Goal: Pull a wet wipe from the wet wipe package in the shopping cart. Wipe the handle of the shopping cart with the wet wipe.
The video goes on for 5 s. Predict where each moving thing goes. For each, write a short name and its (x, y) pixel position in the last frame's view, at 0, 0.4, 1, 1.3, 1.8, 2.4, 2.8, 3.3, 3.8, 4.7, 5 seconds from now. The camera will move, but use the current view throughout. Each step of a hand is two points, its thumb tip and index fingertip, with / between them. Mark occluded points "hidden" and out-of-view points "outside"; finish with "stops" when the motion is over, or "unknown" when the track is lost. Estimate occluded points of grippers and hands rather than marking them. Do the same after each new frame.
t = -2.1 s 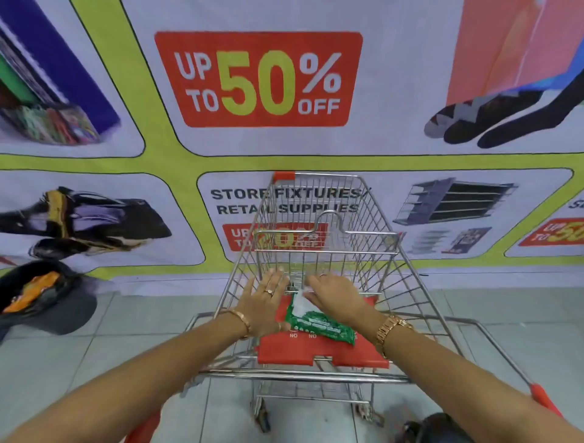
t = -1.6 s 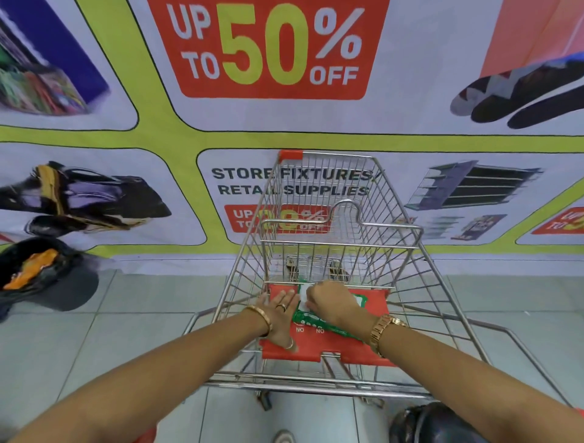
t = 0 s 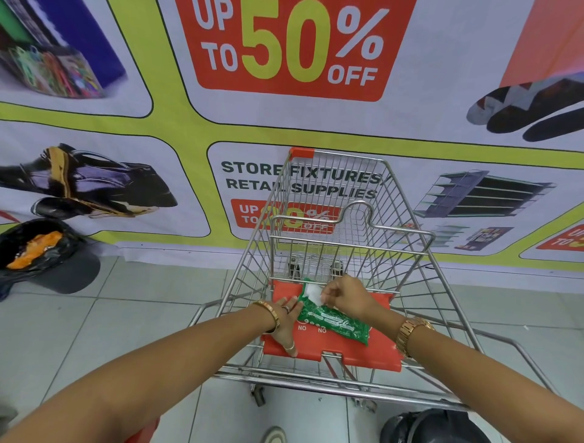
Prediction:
white wet wipe: (315, 293) (321, 295) (320, 293) (323, 296) (353, 290) (425, 263) (481, 282) (433, 275) (432, 227) (387, 151) (403, 226)
left hand: (297, 353)/(302, 301) (307, 322)/(306, 288) (287, 337)/(314, 294) (281, 328)/(312, 296) (281, 329)/(309, 299) (289, 309)/(302, 293) (326, 265)/(339, 258) (374, 248)/(380, 258) (420, 169)/(398, 160) (252, 132)/(255, 142) (261, 189)/(266, 209)
right hand: (323, 299)/(323, 302) (335, 287)/(332, 293) (332, 290)/(330, 296) (336, 287)/(334, 294) (368, 278)/(369, 284) (432, 243)/(436, 237) (458, 220)/(482, 240) (458, 238)/(448, 251) (438, 185)/(416, 188) (511, 171)/(499, 171) (524, 217)/(525, 234)

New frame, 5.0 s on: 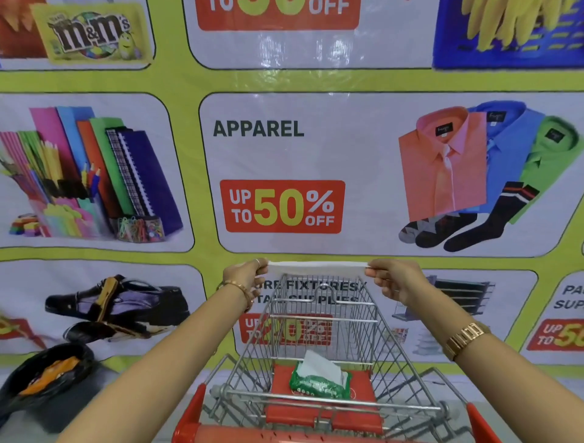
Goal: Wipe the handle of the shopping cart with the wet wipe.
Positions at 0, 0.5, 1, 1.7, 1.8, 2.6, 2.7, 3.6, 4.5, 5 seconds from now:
white wet wipe: (318, 269) (330, 415) outside outside outside outside outside outside outside outside
left hand: (266, 264)/(268, 271) (260, 389)/(261, 401) outside (234, 377)/(217, 364) (229, 376)/(218, 362) (232, 375)/(219, 358) (232, 376)/(218, 360) (232, 379)/(217, 358) (229, 376)/(204, 345) (229, 381)/(201, 351)
right hand: (370, 267)/(370, 273) (398, 405)/(405, 424) outside (272, 433)/outside (259, 434)/outside (279, 423)/outside (299, 427)/outside (282, 432)/outside outside outside

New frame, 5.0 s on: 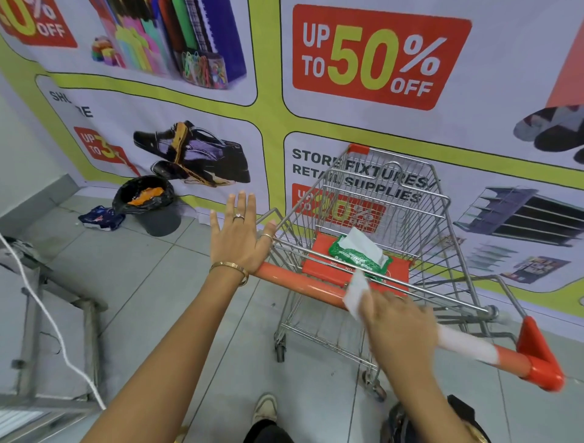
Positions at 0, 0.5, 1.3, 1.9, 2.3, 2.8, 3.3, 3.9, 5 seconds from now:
white wet wipe: (420, 327) (422, 328) (485, 346) (508, 350) (404, 318) (371, 308) (467, 344) (506, 358) (440, 340)
left hand: (272, 222)/(250, 192) (285, 235)/(265, 204) (292, 238)/(273, 209) (295, 240)/(271, 210) (291, 240)/(270, 212) (294, 242)/(272, 214) (291, 241)/(272, 216) (289, 242)/(271, 217) (292, 247)/(272, 221)
right hand: (373, 316)/(378, 323) (380, 314)/(381, 328) (436, 292)/(431, 307) (470, 320)/(459, 346) (373, 298)/(373, 320) (340, 289)/(341, 308) (416, 308)/(410, 334) (455, 330)/(446, 350) (399, 314)/(391, 326)

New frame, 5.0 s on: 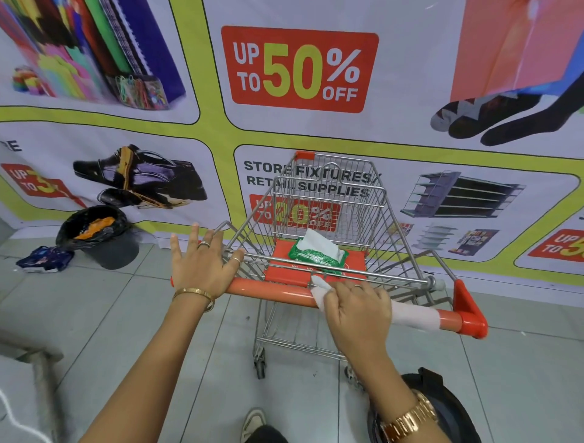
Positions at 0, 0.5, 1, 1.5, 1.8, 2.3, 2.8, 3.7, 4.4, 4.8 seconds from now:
white wet wipe: (379, 307) (422, 314) (429, 315) (424, 314) (430, 313) (407, 312) (347, 301) (387, 308) (417, 315) (343, 301)
right hand: (342, 291)/(338, 304) (367, 291)/(368, 316) (375, 289)/(362, 295) (368, 289)/(359, 285) (384, 290)/(380, 284) (376, 315)/(374, 306) (328, 301)/(319, 291) (353, 300)/(346, 293) (374, 303)/(369, 296) (310, 293)/(301, 281)

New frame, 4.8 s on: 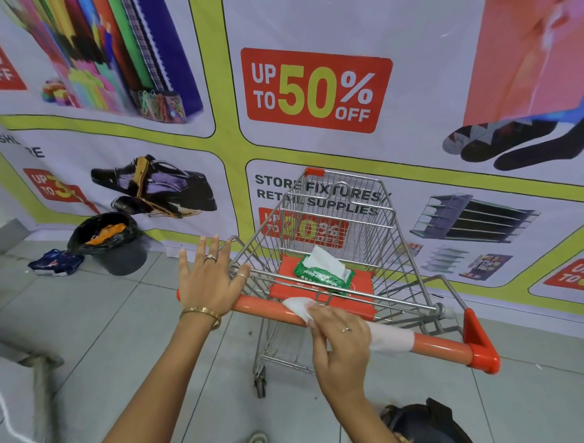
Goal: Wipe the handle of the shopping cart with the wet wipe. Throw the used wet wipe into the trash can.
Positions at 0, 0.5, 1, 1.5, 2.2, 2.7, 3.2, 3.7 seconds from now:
white wet wipe: (350, 327) (399, 251) (446, 219) outside outside outside outside outside
left hand: (247, 262)/(228, 237) (290, 241)/(280, 223) (410, 227)/(415, 245) (554, 287)/(536, 286) outside outside (571, 424)/(563, 414) outside/(450, 433)
right hand: (317, 317)/(308, 304) (443, 224)/(411, 225) (529, 184)/(488, 175) outside outside outside outside outside

